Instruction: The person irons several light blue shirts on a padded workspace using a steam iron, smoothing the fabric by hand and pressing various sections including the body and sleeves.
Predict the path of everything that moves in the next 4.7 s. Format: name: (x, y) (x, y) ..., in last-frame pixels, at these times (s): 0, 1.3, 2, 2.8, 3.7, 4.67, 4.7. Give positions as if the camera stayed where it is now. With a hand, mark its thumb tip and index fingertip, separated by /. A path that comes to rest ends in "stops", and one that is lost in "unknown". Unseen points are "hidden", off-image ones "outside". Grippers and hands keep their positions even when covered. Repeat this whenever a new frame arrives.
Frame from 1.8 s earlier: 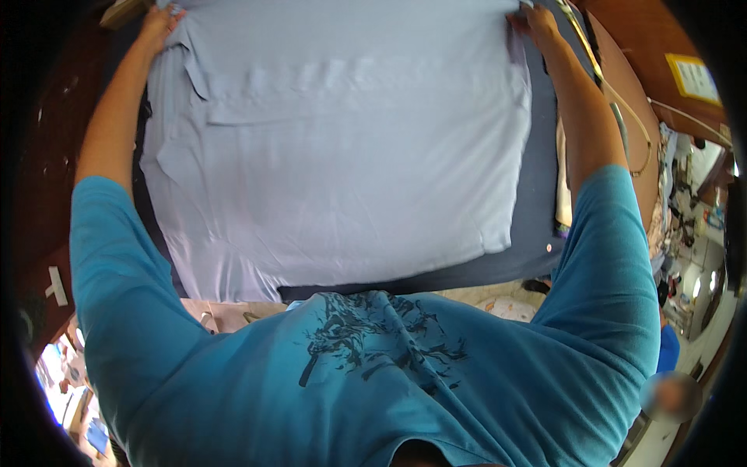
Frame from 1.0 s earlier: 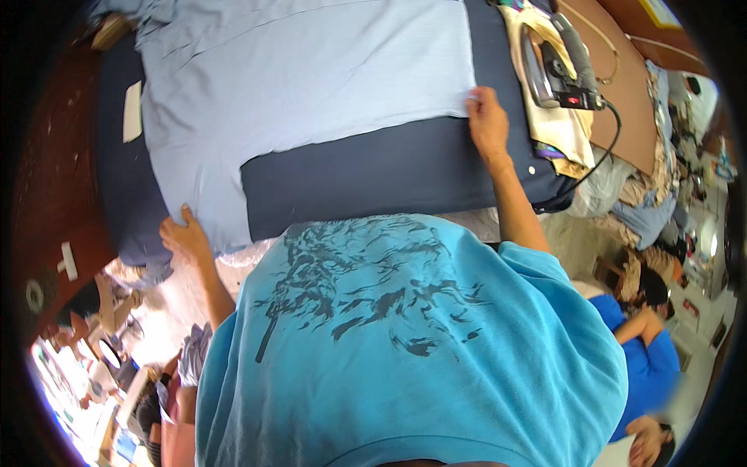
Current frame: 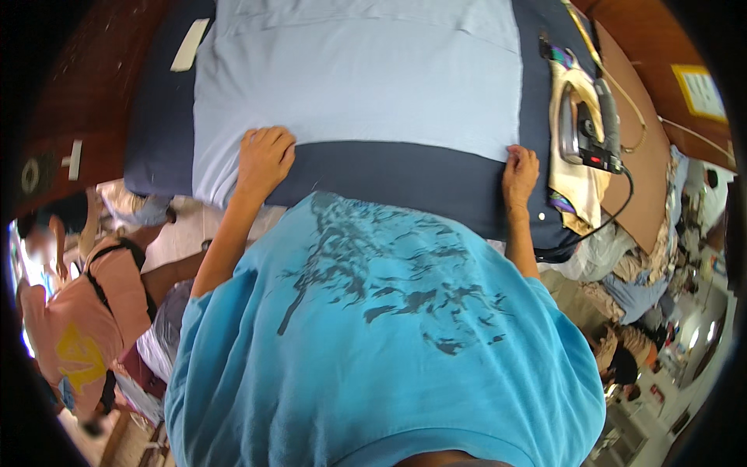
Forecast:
light blue shirt: (362, 58) (373, 48) (373, 48) (337, 55) (337, 45) (314, 59) (313, 58)
steam iron: (589, 128) (589, 128) (572, 114) (352, 121) (230, 87) (321, 136) (320, 135)
left hand: (289, 144)/(291, 134) (250, 57)/(241, 44) (353, 99)/(350, 66) (199, 131)/(192, 131) (201, 137)/(199, 144) (274, 157)/(270, 156) (274, 156)/(270, 157)
right hand: (513, 153)/(513, 147) (528, 62)/(547, 50) (572, 98)/(586, 93) (323, 119)/(348, 94) (193, 93)/(210, 64) (302, 143)/(324, 115) (303, 144)/(324, 114)

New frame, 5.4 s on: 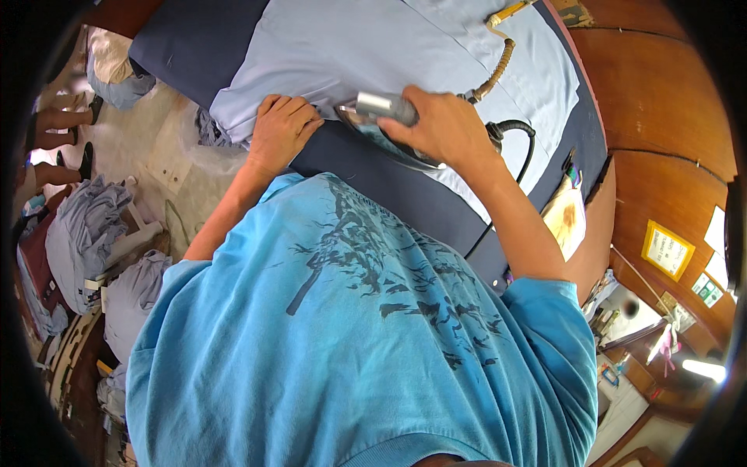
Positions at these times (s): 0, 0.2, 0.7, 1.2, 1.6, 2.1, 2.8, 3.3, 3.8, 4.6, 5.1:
light blue shirt: (409, 53) (409, 52) (406, 59) (387, 85) (441, 92) (441, 92) (441, 92) (441, 92) (441, 92) (429, 49) (440, 80)
steam iron: (403, 131) (398, 133) (394, 134) (467, 107) (480, 132) (509, 147) (435, 154) (515, 197) (507, 213) (513, 144) (389, 14)
left hand: (318, 121)/(312, 118) (319, 122)/(312, 118) (317, 124)/(310, 121) (313, 122)/(308, 120) (415, 170)/(426, 161) (439, 229)/(462, 215) (345, 60)/(344, 52) (357, 65)/(356, 56) (349, 65)/(350, 55) outside outside
right hand: (382, 124)/(413, 108) (376, 128)/(404, 107) (377, 128)/(404, 106) (468, 72)/(482, 73) (481, 102)/(496, 108) (514, 112)/(522, 120) (418, 139)/(436, 123) (534, 172)/(542, 174) (534, 189)/(534, 196) (523, 126)/(526, 119) outside

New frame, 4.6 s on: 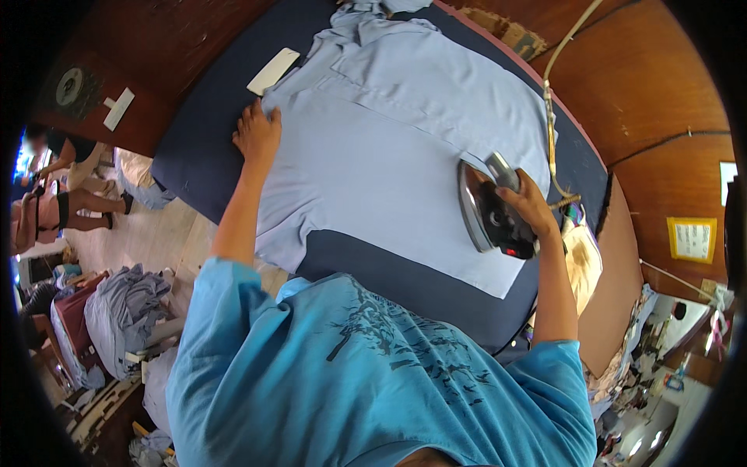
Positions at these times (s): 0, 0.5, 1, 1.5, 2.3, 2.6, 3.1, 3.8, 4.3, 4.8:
light blue shirt: (403, 140) (420, 167) (402, 168) (398, 164) (379, 162) (377, 163) (391, 116) (381, 133) (389, 160) (382, 153)
steam iron: (496, 210) (353, 123) (346, 115) (329, 117) (300, 117) (290, 123) (351, 174) (435, 214) (343, 106) (317, 101)
left hand: (277, 113)/(265, 103) (273, 95)/(264, 98) (277, 89)/(267, 83) (268, 105)/(258, 97) (259, 162)/(241, 145) (257, 175)/(236, 154) (255, 169)/(237, 152) (255, 112)/(248, 112) (270, 96)/(266, 101) (264, 100)/(264, 102)
right hand: (499, 190)/(505, 180) (328, 95)/(349, 84) (321, 88)/(341, 81) (301, 94)/(319, 81) (267, 102)/(281, 84) (256, 115)/(267, 97) (331, 162)/(343, 140) (414, 177)/(441, 170) (315, 76)/(346, 77) (288, 69)/(320, 66)

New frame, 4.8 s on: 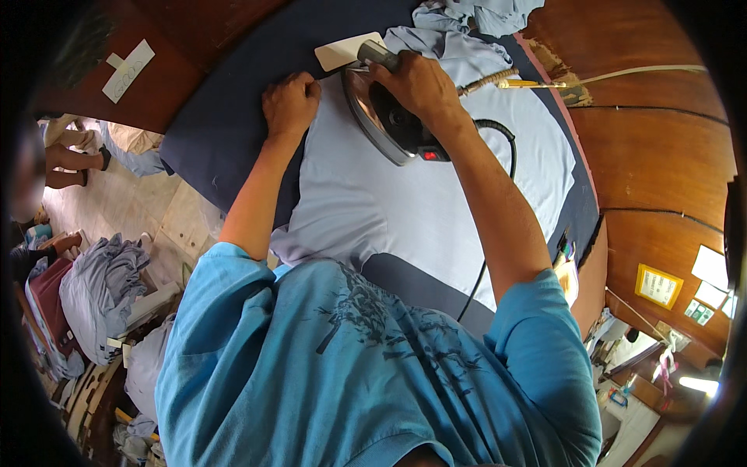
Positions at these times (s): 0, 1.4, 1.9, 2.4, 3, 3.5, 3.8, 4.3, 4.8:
light blue shirt: (438, 181) (471, 122) (447, 154) (415, 151) (441, 185) (439, 183) (427, 197) (461, 118) (436, 177)
steam iron: (391, 114) (409, 170) (509, 204) (467, 172) (422, 127) (417, 116) (408, 127) (405, 149) (411, 114)
left hand: (312, 84)/(310, 86) (311, 79)/(307, 73) (357, 107)/(356, 77) (358, 80)/(365, 65) (366, 58)/(367, 40) (384, 27)/(386, 20) (387, 24)/(388, 17) (325, 73)/(315, 72) (325, 73)/(318, 74)
right hand: (370, 68)/(399, 72) (398, 136)/(420, 130) (522, 170)/(527, 176) (467, 140)/(484, 138) (414, 79)/(435, 80) (413, 72)/(435, 75) (388, 85)/(413, 80) (394, 114)/(412, 100) (400, 68)/(423, 66)

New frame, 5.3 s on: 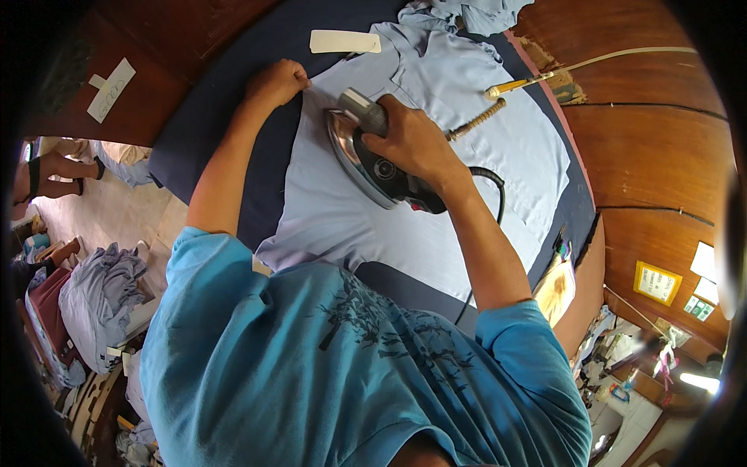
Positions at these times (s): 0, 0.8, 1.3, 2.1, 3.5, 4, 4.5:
light blue shirt: (449, 128) (453, 126) (415, 189) (422, 167) (455, 190) (422, 238) (420, 213)
steam iron: (379, 161) (357, 134) (355, 130) (463, 255) (554, 320) stops
left hand: (309, 82)/(300, 86) (295, 168)/(287, 169) (291, 172)/(286, 172) (279, 197)/(265, 191) (256, 191)/(251, 185) (293, 223)/(287, 205) (355, 150)/(361, 121)
right hand: (369, 135)/(382, 112) (349, 105)/(361, 86) (335, 102)/(351, 81) (464, 247)/(468, 222) (503, 284)/(513, 278) (492, 332)/(504, 326) (504, 260)/(521, 250)

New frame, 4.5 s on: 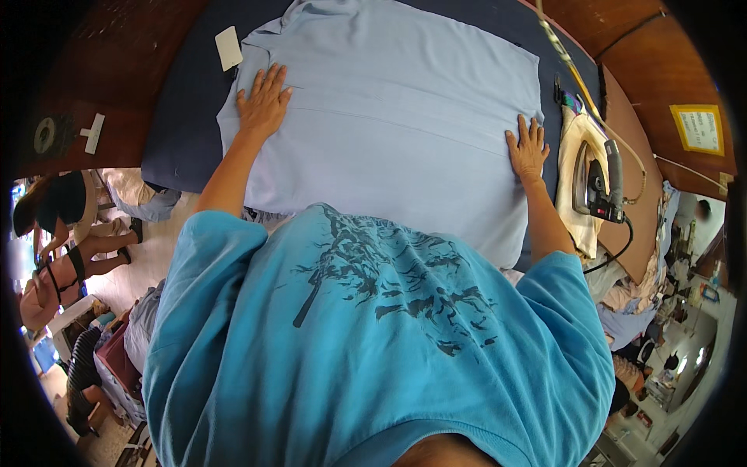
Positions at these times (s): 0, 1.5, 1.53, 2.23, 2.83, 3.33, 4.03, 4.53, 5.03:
steam iron: (598, 183) (598, 183) (598, 183) (595, 174) (573, 160) (410, 125) (416, 116) (435, 136) (431, 108)
left hand: (285, 91)/(280, 69) (369, 10)/outside (363, 21)/(375, 8) (226, 127)/(204, 117) (250, 102)/(241, 90) (318, 98)/(310, 76) (307, 99)/(297, 77) (371, 83)/(373, 77) (327, 87)/(326, 64)
right hand: (508, 134)/(523, 118) (516, 73)/(522, 61) (511, 81)/(517, 68) (596, 162)/(620, 154) (583, 145)/(593, 134) (399, 101)/(428, 93) (402, 87)/(428, 85) (422, 114)/(447, 110) (416, 81)/(443, 81)

